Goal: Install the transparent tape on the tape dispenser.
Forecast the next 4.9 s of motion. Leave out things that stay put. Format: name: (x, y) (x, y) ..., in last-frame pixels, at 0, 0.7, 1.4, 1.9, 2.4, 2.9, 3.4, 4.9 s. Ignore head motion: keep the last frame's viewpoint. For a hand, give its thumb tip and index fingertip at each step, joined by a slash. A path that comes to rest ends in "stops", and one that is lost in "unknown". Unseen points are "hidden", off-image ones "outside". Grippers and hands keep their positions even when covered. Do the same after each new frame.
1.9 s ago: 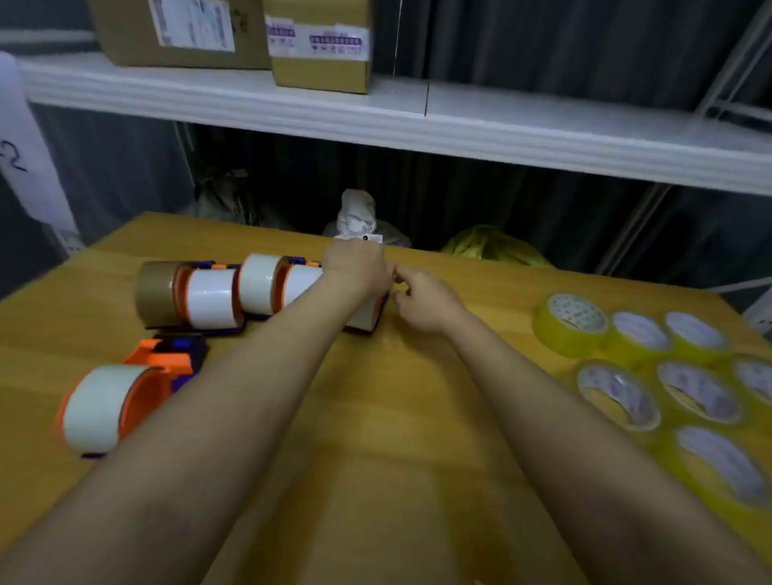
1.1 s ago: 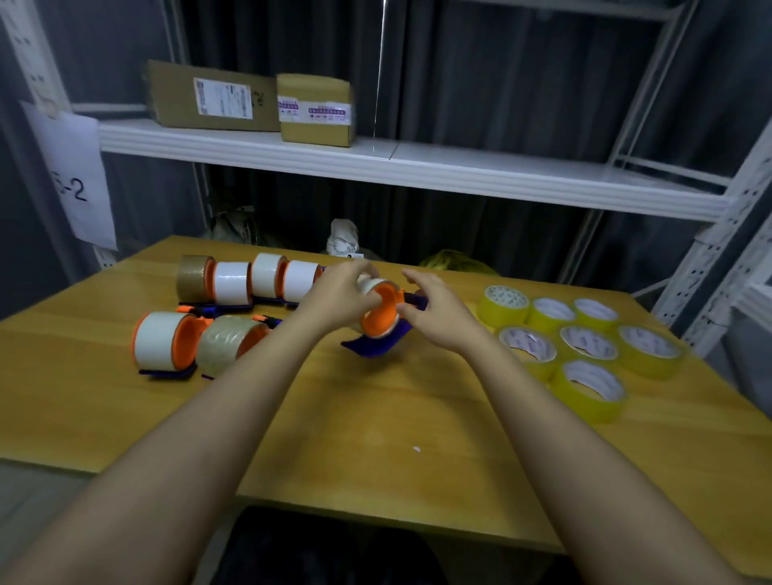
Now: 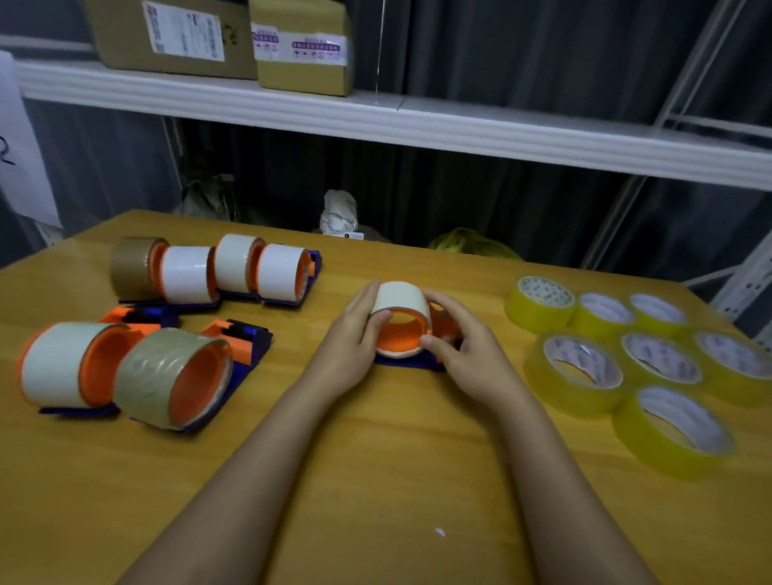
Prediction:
orange and blue tape dispenser: (416, 343) (422, 365) (409, 353) (394, 361) (391, 365) (380, 337) (369, 325) (342, 322)
thin whitish transparent tape roll: (399, 318) (409, 345) (400, 337) (411, 347) (410, 350) (416, 336) (410, 294) (410, 294)
yellow tape roll: (574, 374) (574, 374) (574, 374) (574, 374) (574, 374) (574, 374) (574, 374) (398, 360)
left hand: (387, 310)/(376, 273) (384, 327)/(386, 284) (376, 322)/(381, 283) (387, 300)/(401, 310) (400, 311)/(420, 314) (348, 281)/(373, 303) (352, 282)/(376, 299) (328, 279)/(340, 316)
right hand: (421, 336)/(421, 288) (415, 357)/(426, 303) (416, 341)/(420, 295) (449, 328)/(433, 298) (390, 328)/(421, 302) (414, 310)/(437, 292) (437, 324)/(474, 278) (383, 363)/(387, 336)

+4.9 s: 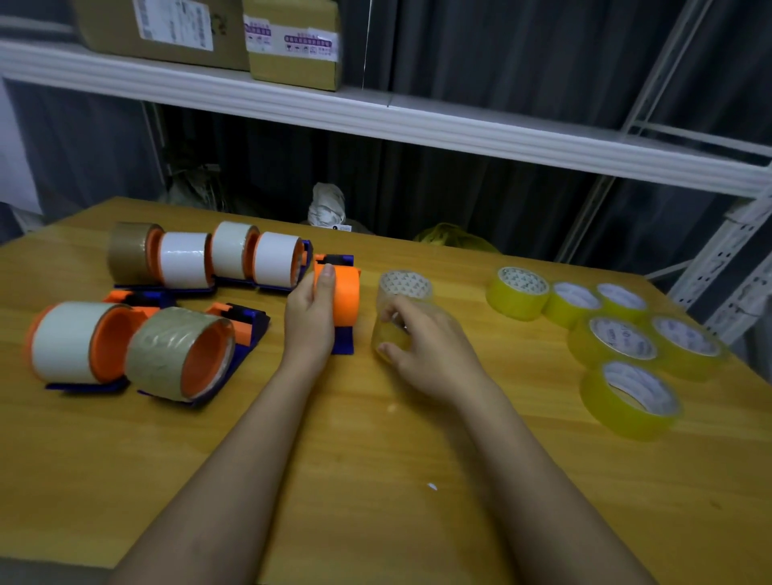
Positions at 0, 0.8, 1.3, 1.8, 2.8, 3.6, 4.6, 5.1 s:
orange and blue tape dispenser: (340, 302) (370, 305) (372, 307) (391, 300) (377, 301) (393, 365) (387, 348) (387, 350)
yellow tape roll: (391, 338) (422, 315) (417, 319) (423, 314) (406, 316) (389, 337) (397, 317) (398, 318)
left hand: (327, 261)/(339, 296) (361, 274)/(372, 303) (363, 279)/(376, 307) (391, 287)/(387, 314) (418, 300)/(430, 301) (373, 278)/(384, 324) (374, 282)/(385, 302) (374, 282)/(386, 302)
right hand: (378, 340)/(382, 315) (429, 288)/(444, 268) (422, 297)/(420, 274) (432, 298)/(402, 299) (410, 292)/(401, 280) (442, 296)/(408, 303) (383, 316)/(408, 311) (379, 321)/(400, 314)

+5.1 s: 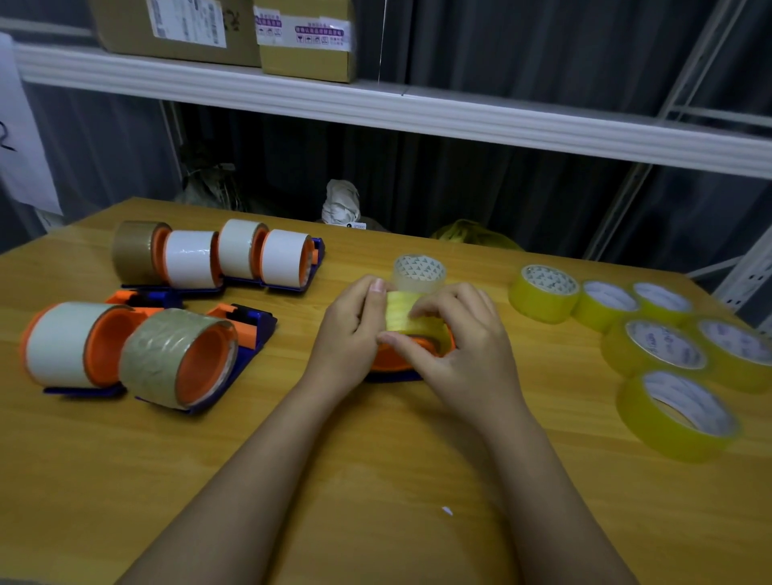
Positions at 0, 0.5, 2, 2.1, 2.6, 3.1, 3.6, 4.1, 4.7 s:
orange and blue tape dispenser: (398, 357) (406, 357) (418, 358) (418, 359) (417, 357) (418, 359) (422, 355) (410, 347) (412, 343)
yellow tape roll: (408, 323) (405, 326) (408, 331) (407, 332) (407, 331) (402, 336) (401, 335) (388, 327) (387, 331)
left hand: (383, 282)/(397, 305) (382, 282)/(396, 302) (394, 292)/(401, 305) (393, 290)/(402, 304) (408, 290)/(406, 299) (417, 295)/(405, 304) (408, 289)/(402, 303) (378, 288)/(387, 292) (394, 289)/(389, 304)
right hand: (388, 326)/(413, 317) (434, 299)/(430, 308) (439, 314)/(435, 316) (441, 315)/(433, 318) (446, 302)/(453, 311) (450, 303)/(452, 309) (476, 304)/(475, 313) (496, 300)/(496, 310) (491, 298)/(492, 304)

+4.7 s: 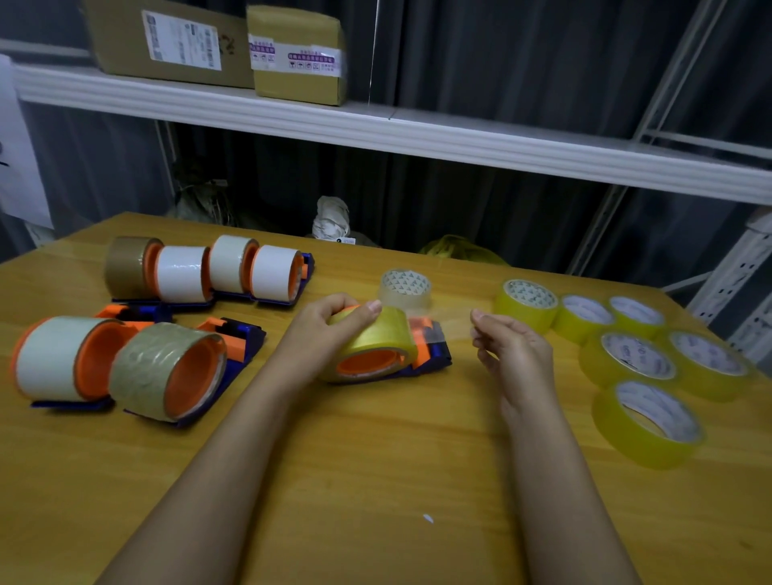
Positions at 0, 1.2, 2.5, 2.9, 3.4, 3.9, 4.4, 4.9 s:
orange and blue tape dispenser: (396, 355) (413, 312) (378, 370) (381, 376) (387, 376) stops
yellow tape roll: (372, 343) (385, 334) (351, 357) (356, 363) (359, 372) stops
left hand: (378, 303)/(375, 317) (380, 313)/(382, 317) (375, 293)/(364, 299) (384, 293)/(384, 302) (397, 312)/(398, 321) (400, 313)/(398, 322) (401, 313)/(394, 321) (397, 311)/(388, 322)
right hand: (471, 311)/(472, 317) (489, 317)/(490, 324) (461, 341)/(459, 347) (467, 342)/(463, 351) (461, 354)/(464, 368) (463, 356)/(464, 369) (460, 353)/(459, 369) (454, 343)/(455, 361)

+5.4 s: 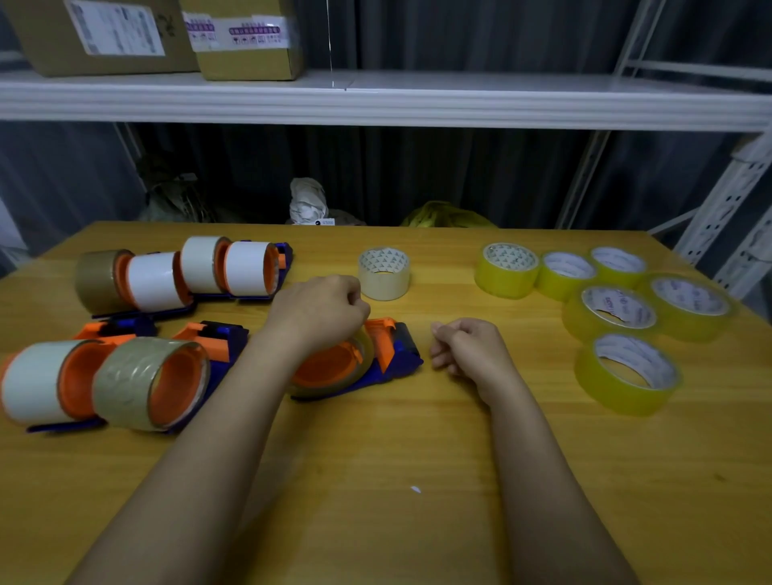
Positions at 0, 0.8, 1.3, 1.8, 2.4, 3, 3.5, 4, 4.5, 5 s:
orange and blue tape dispenser: (364, 357) (351, 352) (348, 339) (354, 304) (366, 314) (366, 314) (369, 310) (359, 300) (327, 273) (337, 280)
yellow tape roll: (332, 361) (318, 356) (314, 346) (322, 312) (330, 322) (330, 324) (334, 322) (331, 318) (311, 300) (326, 287)
left hand: (363, 295)/(355, 308) (348, 298)/(334, 305) (330, 284)/(333, 286) (309, 282)/(320, 279) (323, 299)/(332, 286) (316, 297)/(327, 290) (313, 293)/(327, 285) (302, 283)/(319, 275) (270, 261)/(287, 263) (318, 236)/(316, 244)
right hand: (433, 323)/(433, 339) (442, 317)/(431, 325) (442, 300)/(436, 311) (446, 276)/(435, 274) (422, 296)/(423, 281) (426, 294)/(430, 276) (425, 290)/(415, 279) (427, 280)/(408, 272) (396, 307)/(389, 286) (388, 287)/(378, 271)

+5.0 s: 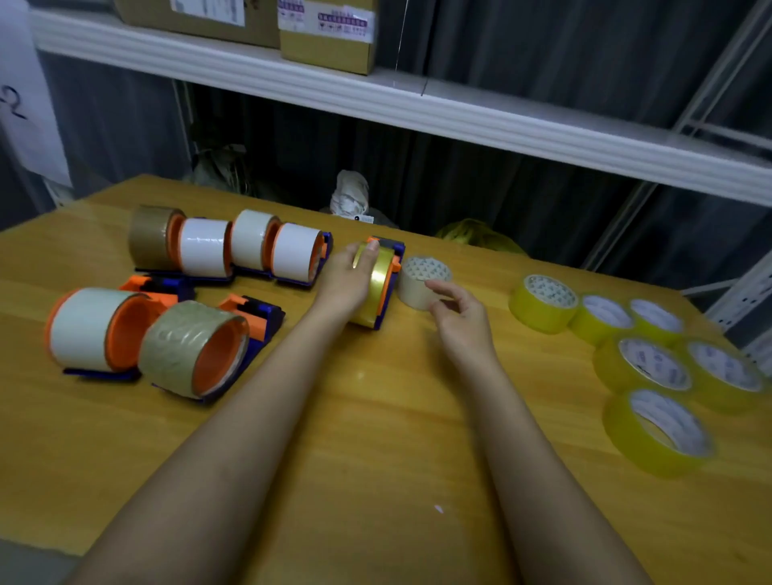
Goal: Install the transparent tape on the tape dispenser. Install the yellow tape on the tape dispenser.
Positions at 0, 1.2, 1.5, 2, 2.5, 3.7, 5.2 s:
orange and blue tape dispenser: (385, 280) (390, 275) (385, 267) (393, 243) (393, 223) (404, 223) (387, 247)
thin whitish transparent tape roll: (423, 281) (484, 264) stops
yellow tape roll: (373, 285) (378, 269) (370, 257) (364, 230) (357, 210) (383, 214) (380, 236)
left hand: (379, 234)/(369, 240) (360, 237)/(361, 224) (338, 224)/(350, 210) (315, 193)/(337, 177) (293, 171)/(320, 158) (347, 171)/(369, 169) (317, 250)/(298, 221)
right hand: (434, 297)/(425, 279) (434, 262)/(432, 251) (417, 277)/(421, 257) (422, 226)/(419, 217) (437, 201)/(436, 189) (426, 239)/(428, 229) (402, 271)/(387, 263)

